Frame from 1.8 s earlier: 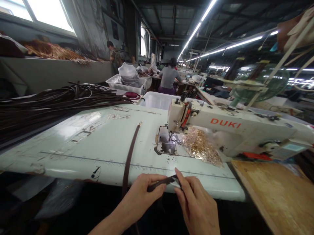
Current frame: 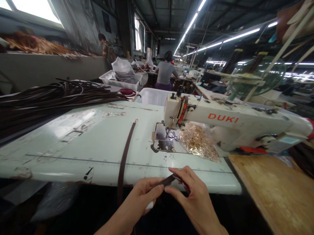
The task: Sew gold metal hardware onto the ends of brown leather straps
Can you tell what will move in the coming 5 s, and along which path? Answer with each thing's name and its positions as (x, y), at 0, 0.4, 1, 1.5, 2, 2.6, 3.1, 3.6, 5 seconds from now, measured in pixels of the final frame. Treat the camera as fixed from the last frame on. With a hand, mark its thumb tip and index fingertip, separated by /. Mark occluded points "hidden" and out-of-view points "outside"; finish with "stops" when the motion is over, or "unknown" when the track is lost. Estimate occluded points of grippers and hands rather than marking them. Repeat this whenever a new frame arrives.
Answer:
brown leather strap with gold clasp: (166, 182) (166, 184) (166, 189) (167, 197) (170, 192) (166, 199) (170, 196) (172, 195) (167, 201)
thread snips with dark red handles: (183, 183) (201, 170) (179, 189) (176, 193) (188, 193) (178, 198) (193, 185) (190, 186) (181, 196)
left hand: (168, 184)/(170, 185) (165, 187)/(169, 192) (165, 191)/(171, 189) (166, 198)/(172, 198) (166, 195)/(173, 196) (167, 204)/(171, 210) (167, 197)/(172, 204) (169, 196)/(175, 206) (166, 201)/(171, 203)
right hand: (171, 187)/(171, 171) (188, 170)/(185, 180) (175, 191)/(176, 182) (175, 197)/(175, 199) (185, 194)/(185, 189) (174, 200)/(176, 202) (179, 193)/(181, 179) (181, 182)/(182, 192) (179, 198)/(180, 195)

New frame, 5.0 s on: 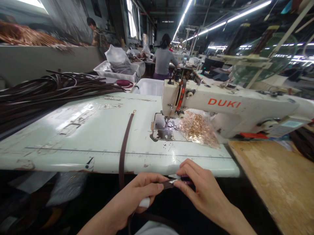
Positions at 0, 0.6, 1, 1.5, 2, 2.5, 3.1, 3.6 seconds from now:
brown leather strap with gold clasp: (167, 185) (168, 184) (167, 173) (167, 174) (168, 174) (166, 185) (170, 175) (167, 177)
thread snips with dark red handles: (181, 180) (186, 172) (188, 170) (184, 163) (179, 179) (180, 182) (194, 159) (195, 159)
left hand: (165, 184)/(171, 186) (164, 185)/(169, 182) (162, 173)/(167, 163) (164, 175)/(160, 157) (166, 180)/(159, 157) (165, 191)/(161, 163) (161, 178)/(168, 180) (157, 175)/(165, 191)
right hand: (178, 181)/(180, 179) (179, 174)/(181, 178) (176, 171)/(177, 179) (173, 162)/(171, 168) (176, 180)/(180, 179) (175, 179)/(179, 185) (185, 156)/(180, 166) (186, 155)/(181, 164)

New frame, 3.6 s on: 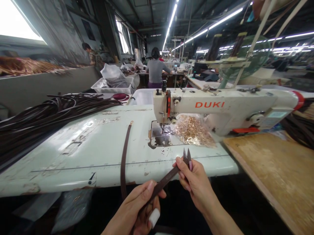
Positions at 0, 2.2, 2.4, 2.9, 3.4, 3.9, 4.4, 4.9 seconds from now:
brown leather strap with gold clasp: (164, 181) (169, 170) (167, 170) (162, 185) (161, 189) (165, 193) stops
thread snips with dark red handles: (187, 160) (190, 155) (185, 166) (173, 181) (171, 185) (174, 184) (174, 186) (177, 183)
left hand: (154, 181)/(164, 195) (174, 177)/(174, 171) (171, 171)/(175, 172) (165, 183)/(169, 195) (161, 190)/(167, 196) (165, 191)/(169, 198) (163, 193)/(171, 199) (163, 189)/(168, 196)
right hand: (179, 157)/(176, 167) (180, 152)/(178, 167) (176, 163)/(170, 169) (172, 184)/(173, 177) (170, 190)/(170, 185) (173, 184)/(174, 186) (173, 191)/(174, 188) (176, 185)/(176, 182)

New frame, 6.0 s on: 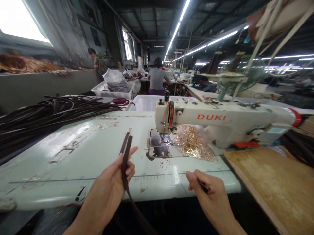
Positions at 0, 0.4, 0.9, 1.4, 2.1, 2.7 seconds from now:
brown leather strap with gold clasp: (125, 170) (163, 159) (144, 155) (164, 161) (163, 154) (163, 153)
thread snips with dark red handles: (203, 185) (174, 157) (175, 152) (171, 170) (165, 166) (166, 164)
left hand: (127, 157)/(136, 151) (159, 141)/(158, 140) (145, 141)/(145, 142) (160, 146)/(160, 140) (160, 148)/(164, 145) (159, 152)/(164, 145)
right hand: (188, 177)/(195, 193) (177, 157)/(171, 155) (180, 152)/(176, 152) (170, 164)/(161, 157) (166, 160)/(161, 153) (168, 156)/(163, 153)

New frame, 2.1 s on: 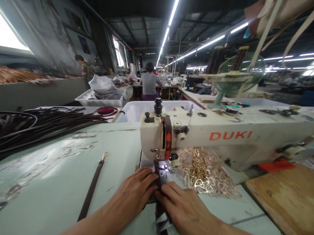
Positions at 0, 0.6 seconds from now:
left hand: (154, 185)/(161, 176) (153, 191)/(160, 177)

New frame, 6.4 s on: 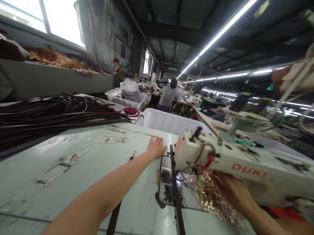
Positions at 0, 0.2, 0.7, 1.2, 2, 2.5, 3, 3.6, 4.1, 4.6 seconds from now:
brown leather strap with gold clasp: (177, 196) (177, 196) outside (178, 213) (178, 217) (179, 219) (180, 224) (182, 228) (182, 234) (181, 225)
thread snips with dark red handles: hidden (240, 200) (209, 233) outside outside (200, 234) outside (199, 234) (201, 233) (201, 232)
left hand: (167, 149)/(165, 142) (157, 147)/(156, 141) (181, 213)/(178, 189) (181, 228)/(179, 194) unknown
right hand: (218, 180)/(218, 176) (234, 196)/(234, 195) (208, 229)/(203, 226) outside (195, 222)/(185, 216) (195, 224)/(184, 212) (195, 224)/(184, 213) (195, 223)/(184, 212) (198, 223)/(183, 212) (200, 222)/(183, 210)

